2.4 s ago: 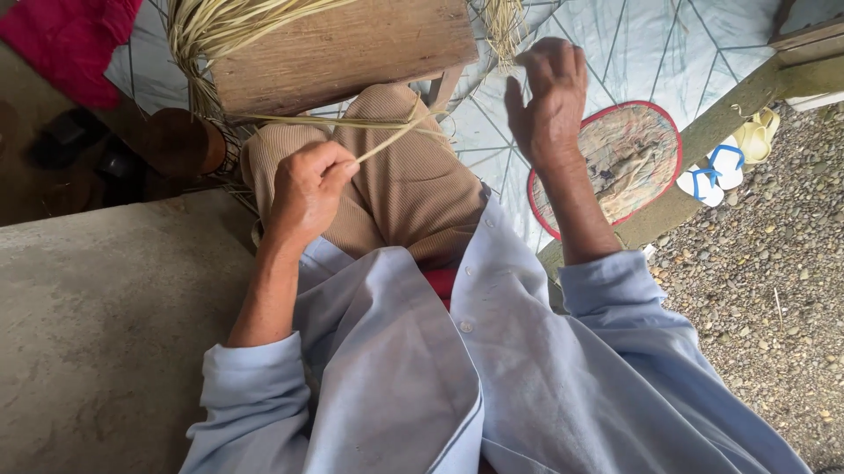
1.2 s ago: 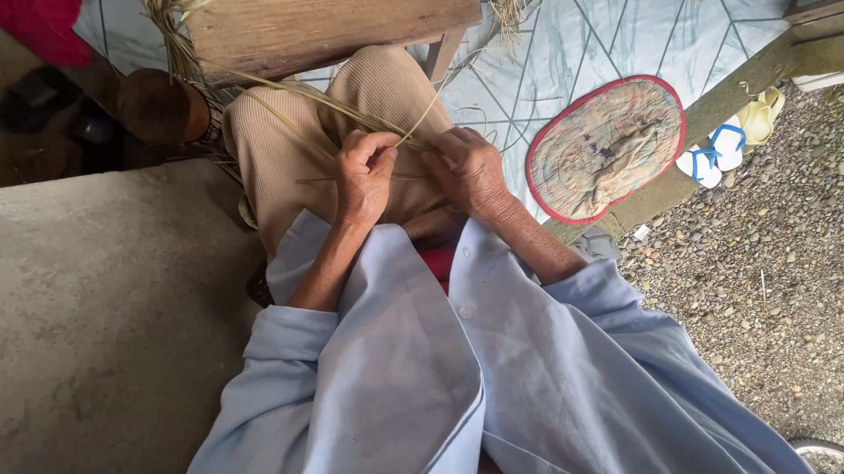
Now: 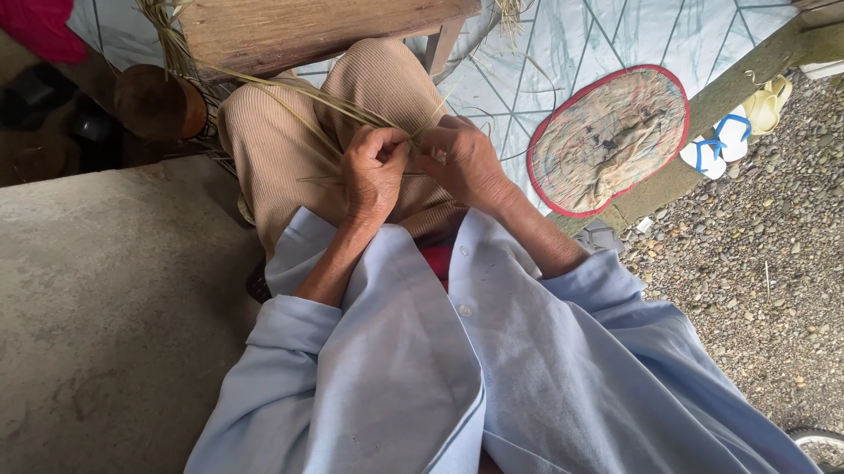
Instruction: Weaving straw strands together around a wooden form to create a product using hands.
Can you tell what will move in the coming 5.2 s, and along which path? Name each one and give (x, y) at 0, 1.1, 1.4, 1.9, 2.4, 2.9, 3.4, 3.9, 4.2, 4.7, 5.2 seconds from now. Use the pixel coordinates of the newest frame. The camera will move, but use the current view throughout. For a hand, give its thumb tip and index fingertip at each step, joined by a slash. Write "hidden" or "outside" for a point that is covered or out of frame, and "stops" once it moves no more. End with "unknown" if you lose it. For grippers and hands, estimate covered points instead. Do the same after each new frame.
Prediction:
right hand: (418, 155)/(426, 153) (375, 115)/(400, 105) (401, 115)/(397, 124) (394, 123)/(385, 115) (411, 167)/(413, 154) (409, 177)/(413, 162) (417, 152)/(412, 138) (420, 119)/(431, 124) (429, 108)/(435, 119) (407, 120)/(398, 121) (414, 120)/(422, 126)

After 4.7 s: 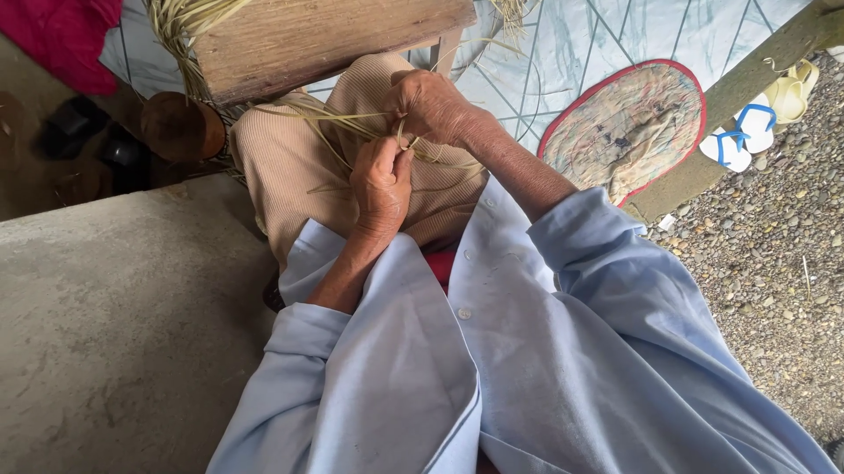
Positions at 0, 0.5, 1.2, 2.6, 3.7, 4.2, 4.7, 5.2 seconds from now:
right hand: (404, 129)/(395, 130) (409, 128)/(417, 133) (420, 145)/(416, 138) (441, 155)/(419, 157) (430, 166)/(414, 155) (485, 167)/(487, 134) (437, 161)/(433, 148) (416, 164)/(420, 176)

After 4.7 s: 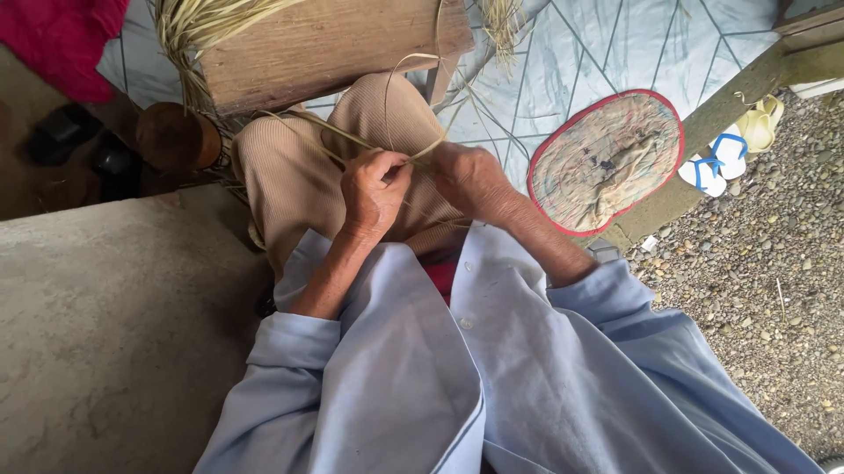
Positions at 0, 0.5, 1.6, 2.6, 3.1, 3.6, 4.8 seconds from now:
small bunch of straw strands: (411, 159) (414, 168) (374, 170) (379, 183) (381, 182) (317, 147) (405, 170)
left hand: (408, 166)/(406, 163) (407, 164)/(407, 160) (296, 97)/(331, 117) (318, 106)/(352, 120) (324, 109)/(359, 122) (57, 20)/(104, 56) (404, 160)/(389, 164)
right hand: (437, 177)/(434, 165) (418, 179)/(422, 191) (465, 181)/(482, 190) (396, 186)/(390, 193) (388, 186)/(391, 204) (410, 185)/(412, 201) (461, 148)/(460, 160)

